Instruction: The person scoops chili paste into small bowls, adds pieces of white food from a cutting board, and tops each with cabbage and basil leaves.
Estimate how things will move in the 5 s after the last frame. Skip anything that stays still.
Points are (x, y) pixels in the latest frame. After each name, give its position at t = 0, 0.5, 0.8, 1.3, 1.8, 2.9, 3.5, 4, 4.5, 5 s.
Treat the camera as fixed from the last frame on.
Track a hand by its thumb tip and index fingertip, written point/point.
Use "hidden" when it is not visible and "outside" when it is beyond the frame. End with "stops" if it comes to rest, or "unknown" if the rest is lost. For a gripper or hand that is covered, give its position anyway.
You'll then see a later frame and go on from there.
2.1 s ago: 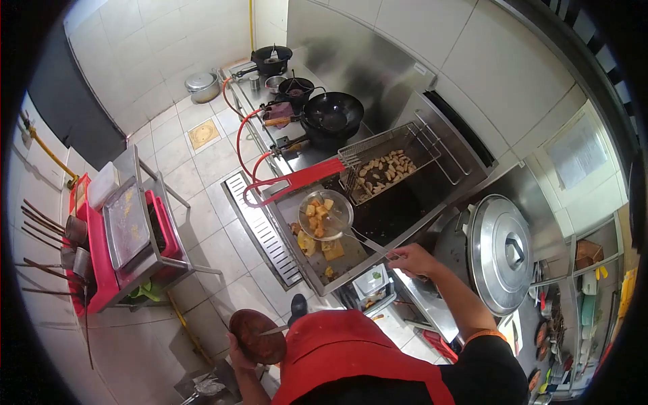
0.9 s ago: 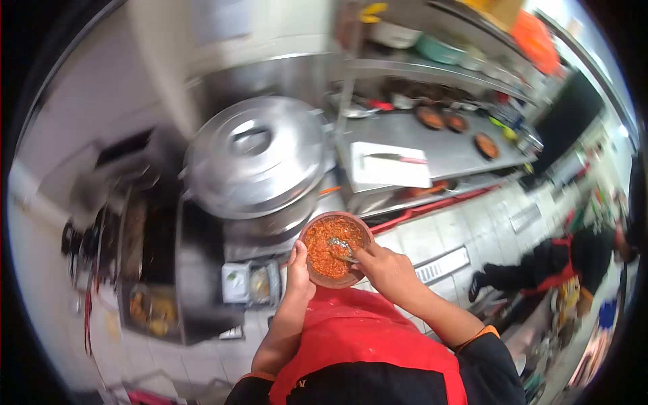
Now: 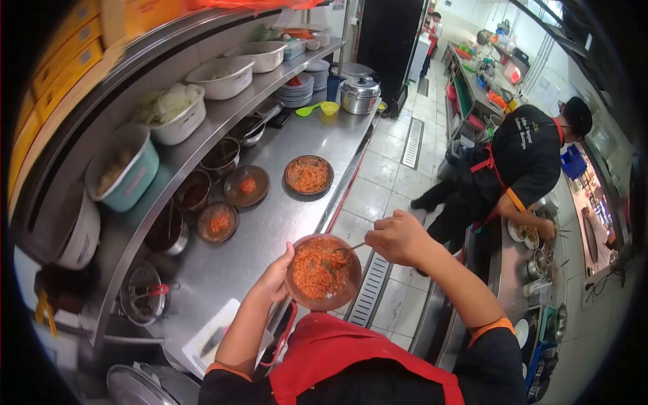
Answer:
terracotta bowl of chili paste: (323, 271) (306, 173) (326, 145) (332, 131) (300, 152) (251, 219) (269, 219) (280, 224) stops
large dark clay bowl: (246, 186) (246, 186) (246, 186) (246, 186) (246, 186) (246, 186) (246, 186) (246, 192) (255, 205) (264, 212)
metal spoon: (349, 250) (329, 171) (340, 134) (332, 132) (320, 158) (268, 209) (281, 203) (247, 175) (258, 163) (276, 186)
left hand: (290, 242)/(316, 245) (272, 187)/(291, 173) (297, 153)/(311, 142) (305, 155)/(309, 142) (278, 183)/(277, 167) (230, 231)/(244, 218) (242, 236)/(251, 244) (241, 201)/(228, 208) (237, 208)/(243, 195) (244, 205)/(251, 194)
right hand: (373, 243)/(376, 244) (342, 166)/(345, 169) (345, 126)/(348, 125) (340, 125)/(341, 127) (334, 153)/(332, 155) (277, 194)/(281, 195) (291, 191)/(290, 194) (255, 172)/(255, 175) (272, 156)/(274, 160) (277, 170)/(277, 170)

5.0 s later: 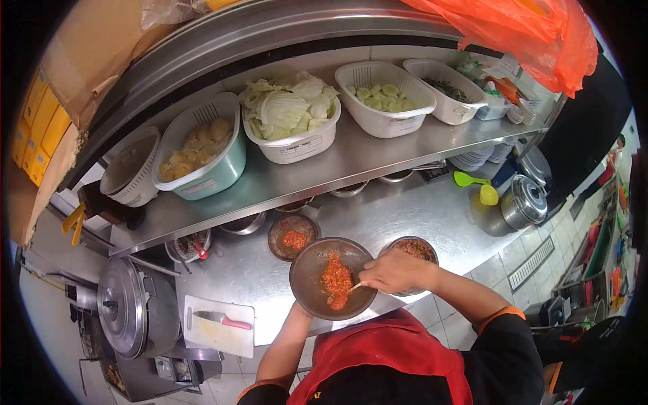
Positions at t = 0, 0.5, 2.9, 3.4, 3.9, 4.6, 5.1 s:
large dark clay bowl: (334, 278) (337, 274) hidden (295, 273) (311, 280) (329, 271) (294, 271)
metal spoon: (350, 291) (371, 273) (348, 240) (324, 291) (337, 248) (356, 240) (339, 269)
right hand: (365, 275)/(369, 271) (386, 262)/(388, 259) (363, 236)/(366, 231) (338, 288)/(340, 284) (350, 252)/(351, 247) (372, 242)/(372, 237) (353, 270)/(356, 267)

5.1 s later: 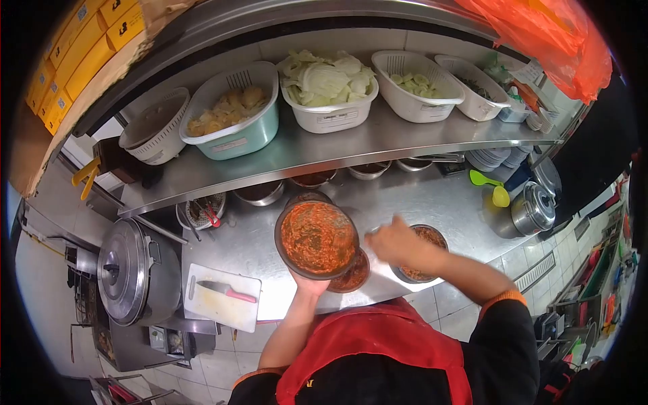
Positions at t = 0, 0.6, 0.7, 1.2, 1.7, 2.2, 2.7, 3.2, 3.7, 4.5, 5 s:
large dark clay bowl: (317, 239) (311, 242) (327, 250) (368, 238) (387, 206) stops
small brown clay bowl: (306, 197) (306, 197) (306, 197) (306, 197) (306, 197) (306, 197) (268, 239) (337, 258) (347, 247) (316, 259) (356, 259)
metal spoon: (357, 244) (354, 256) (342, 251) (389, 229) (444, 220) (445, 252) (327, 236) (342, 235) (380, 246) (352, 258) (362, 242)
left hand: (289, 242)/(313, 224) (293, 235)/(319, 225) (312, 233)/(337, 227) (341, 221)/(363, 221) (358, 200)/(371, 204) (289, 229)/(290, 238) (250, 249)/(256, 243) (289, 249)/(321, 241) (300, 242)/(327, 235) (277, 241)/(304, 240) (329, 245)/(351, 234)
right hand: (372, 246)/(374, 245) (369, 255)/(372, 254) (357, 249)/(357, 247) (402, 224)/(405, 226) (452, 228)/(449, 232) (449, 248)/(450, 252) (343, 240)/(345, 241) (354, 231)/(359, 227) (394, 246)/(401, 240) (370, 255)/(375, 253) (388, 244)/(384, 242)

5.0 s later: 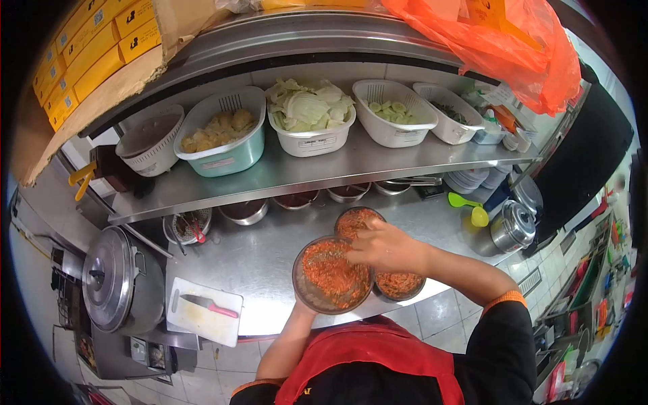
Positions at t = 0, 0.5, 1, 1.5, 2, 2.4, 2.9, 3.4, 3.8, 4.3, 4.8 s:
small brown clay bowl: (332, 274) (319, 265) (326, 285) (320, 257) (340, 275) (322, 257) (325, 272) (331, 261) (323, 274) (302, 264) (277, 243)
metal spoon: (337, 256) (353, 272) (329, 260) (335, 272) (354, 258) (330, 270) (341, 257) (356, 265) (355, 249) (324, 260) (293, 254)
left hand: (308, 262)/(328, 252) (298, 263)/(320, 250) (314, 269)/(330, 263) (296, 254)/(316, 242) (323, 261)/(338, 252) (300, 255)/(319, 243) (305, 254)/(326, 251) (307, 257)/(328, 246) (308, 257)/(328, 255) (289, 245)/(308, 249) (258, 235)/(277, 233)
right hand: (362, 258)/(357, 257) (371, 268)/(374, 267) (342, 252)/(343, 250) (350, 269)/(353, 268) (365, 252)/(366, 251) (344, 277)/(343, 274) (354, 256)/(355, 256) (369, 265)/(366, 264) (366, 258)/(364, 258) (338, 264)/(337, 263) (307, 261)/(309, 260)

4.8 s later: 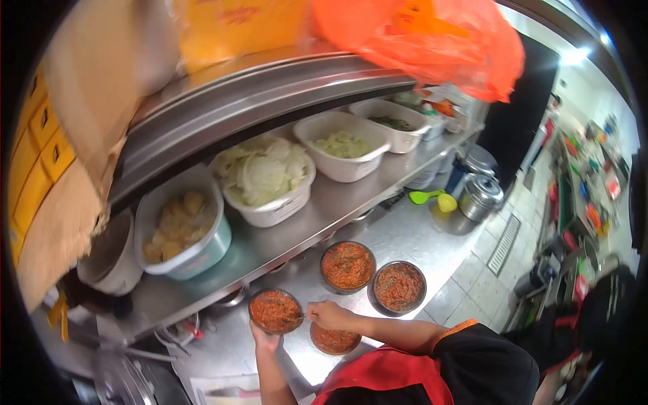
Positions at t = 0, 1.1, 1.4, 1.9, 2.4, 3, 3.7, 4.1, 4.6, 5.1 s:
small brown clay bowl: (275, 311) (294, 301) stops
pink-handled knife: (233, 392) (233, 392) (233, 392) (233, 392) (233, 392) (233, 392) (239, 398) outside (229, 372) (229, 372)
white cabbage piece: hidden hidden hidden hidden (301, 133) (346, 398) outside outside outside outside
white cabbage piece: hidden hidden hidden hidden hidden hidden hidden (237, 403) (228, 401) outside
left hand: (254, 311)/(271, 302) (272, 173)/(252, 161) (291, 176)/(267, 164) (284, 133)/(254, 119) (289, 133)/(267, 123) (342, 401)/(336, 401) outside outside outside outside
right hand: (313, 316)/(314, 315) (362, 153)/(346, 136) (286, 136)/(272, 125) (291, 103)/(284, 101) (317, 92)/(309, 86) (342, 374)/(330, 374) (266, 397)/(266, 393) outside outside/(215, 397) outside

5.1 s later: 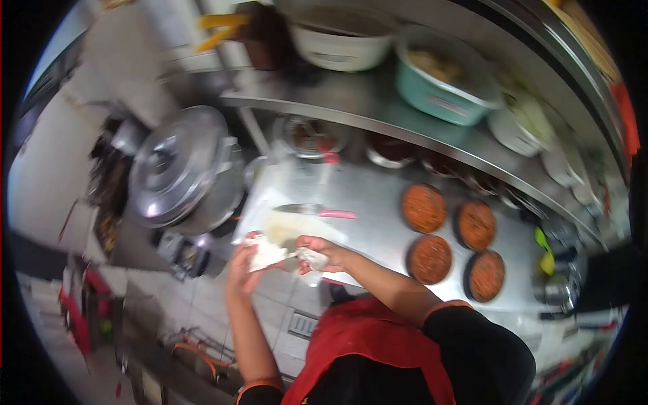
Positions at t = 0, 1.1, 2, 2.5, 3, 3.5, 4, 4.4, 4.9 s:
white cabbage piece: (265, 253) (406, 272) (418, 190) (422, 194) stops
white cabbage piece: (312, 258) (428, 249) stops
white cabbage leaf: hidden hidden hidden hidden (568, 172) (492, 254) (479, 207) (490, 209) (490, 209)
left hand: (251, 247)/(257, 234) (419, 258)/(408, 257) (418, 201)/(407, 183) (552, 147)/(553, 120) (572, 180)/(564, 162) (494, 248)/(495, 242) (477, 210)/(473, 204) (542, 187)/(544, 173) (564, 157)/(562, 124)
right hand: (307, 265)/(296, 255) (439, 239)/(439, 227) (435, 211)/(436, 205) (558, 118)/(552, 106) (584, 164)/(576, 151) (497, 252)/(489, 245) (485, 210)/(486, 207) (569, 189)/(564, 186) (584, 142)/(579, 130)

